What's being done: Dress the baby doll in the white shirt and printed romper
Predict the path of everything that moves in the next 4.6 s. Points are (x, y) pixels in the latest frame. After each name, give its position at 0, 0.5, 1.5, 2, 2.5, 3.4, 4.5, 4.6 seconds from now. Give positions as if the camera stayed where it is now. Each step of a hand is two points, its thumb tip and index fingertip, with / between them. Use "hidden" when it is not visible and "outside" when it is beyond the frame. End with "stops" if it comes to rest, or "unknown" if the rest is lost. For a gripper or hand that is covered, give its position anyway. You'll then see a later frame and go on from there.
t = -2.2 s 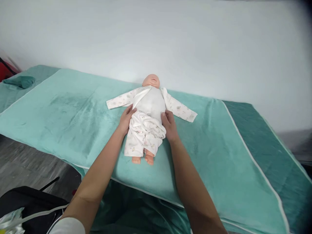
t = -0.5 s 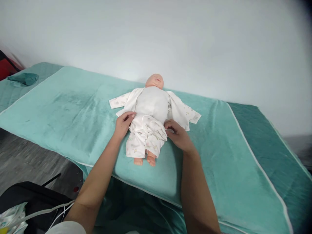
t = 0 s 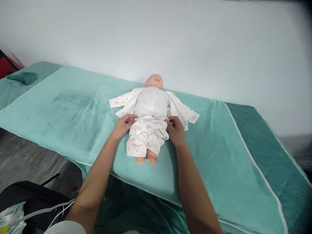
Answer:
baby doll: (153, 102) (153, 102) (154, 95) (155, 96) (154, 96) (155, 96) (155, 82) (155, 82)
printed white romper: (147, 135) (148, 129) (145, 126) (145, 127) (144, 127) (148, 129) (148, 121) (148, 121)
left hand: (137, 120)/(138, 119) (138, 109)/(137, 109) (137, 118)/(139, 112) (141, 120)/(142, 115) unknown
right hand: (165, 119)/(167, 121) (166, 114)/(166, 115) (161, 120)/(165, 120) (157, 119)/(156, 115) (161, 116)/(159, 116) (166, 113)/(169, 116) (163, 92)/(166, 96) (163, 92)/(166, 96)

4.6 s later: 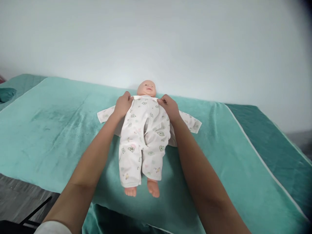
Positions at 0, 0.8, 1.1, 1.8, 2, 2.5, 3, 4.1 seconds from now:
baby doll: (146, 92) (146, 92) (145, 96) (147, 97) (147, 99) stops
printed white romper: (144, 135) (144, 138) (144, 138) (145, 139) (144, 140) (145, 141) (145, 142) (147, 142)
left hand: (133, 100)/(131, 101) (131, 117)/(135, 110) (127, 123)/(129, 121) (131, 123)/(131, 114) (130, 125)/(130, 113) (129, 121)/(132, 114) (133, 125)/(134, 116) (134, 125)/(134, 119)
right hand: (157, 101)/(161, 106) (162, 117)/(161, 113) (159, 125)/(158, 123) (163, 122)/(160, 121) (160, 129)/(158, 122) (158, 129)/(157, 123) (158, 131)/(156, 124) (155, 130)/(161, 130)

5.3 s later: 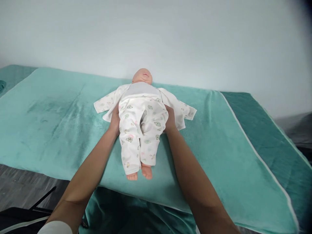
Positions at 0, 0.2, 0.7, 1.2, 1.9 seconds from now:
left hand: (128, 105)/(129, 104) (126, 108)/(125, 104) (129, 107)/(129, 106) (132, 93)/(127, 94) (130, 90)/(127, 92)
right hand: (154, 109)/(156, 112) (158, 106)/(160, 106) (155, 108)/(155, 106) (151, 107)/(155, 108) (149, 90)/(153, 95)

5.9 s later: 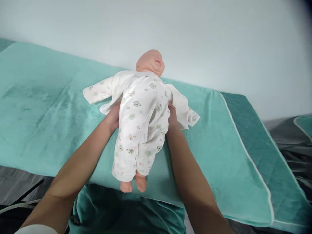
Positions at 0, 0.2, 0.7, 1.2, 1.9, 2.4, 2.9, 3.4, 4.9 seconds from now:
white baby shirt: (179, 103) (179, 103) (180, 102) (178, 103) (177, 110) stops
printed white romper: (142, 122) (143, 121) (144, 123) (143, 119) (140, 120) (136, 129) (139, 132) (140, 140) (145, 142)
left hand: (130, 101)/(135, 99) (130, 101)/(134, 98) (129, 100)/(134, 92) (131, 98)/(132, 90) (115, 136)/(115, 125) (120, 167)/(120, 163) (116, 173)/(117, 173) (108, 179)/(109, 179) (118, 172)/(122, 167)

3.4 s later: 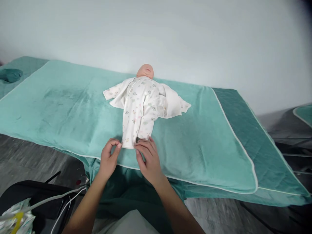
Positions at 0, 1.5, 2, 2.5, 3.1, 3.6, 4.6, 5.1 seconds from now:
white baby shirt: (171, 101) (171, 101) (171, 101) (171, 99) (171, 100) (170, 100) (157, 89) (144, 86)
left hand: (120, 144)/(121, 146) (126, 140)/(129, 136) (127, 113)/(131, 110) (134, 106)/(134, 104) (129, 110)/(130, 113) (119, 112)/(123, 111) (119, 106)/(116, 101) (124, 92)/(123, 86)
right hand: (139, 150)/(135, 148) (158, 144)/(156, 147) (151, 117)/(148, 112) (150, 112)/(148, 111) (154, 119)/(152, 119) (175, 112)/(182, 110) (159, 93)/(159, 93) (147, 83)/(151, 81)

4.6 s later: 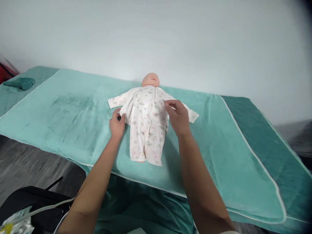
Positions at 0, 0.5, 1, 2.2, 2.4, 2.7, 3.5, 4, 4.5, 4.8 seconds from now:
white baby shirt: (163, 99) (149, 94) (148, 104) (153, 110) (150, 107) stops
left hand: (124, 115)/(120, 109) (129, 102)/(128, 95) (149, 125)/(159, 125) (152, 79)/(153, 83) (149, 84)/(149, 86) (151, 86)/(151, 88) (151, 85)/(152, 88) (153, 87)/(154, 86) (149, 90)/(154, 86) (150, 88)/(153, 89)
right hand: (166, 104)/(165, 103) (153, 92)/(156, 90) (157, 87)/(157, 88) (157, 89)/(156, 85) (156, 90)/(155, 86) (155, 91)/(153, 86) (154, 91)/(153, 87) (153, 93)/(153, 88) (152, 91)/(153, 87) (155, 86)/(156, 90)

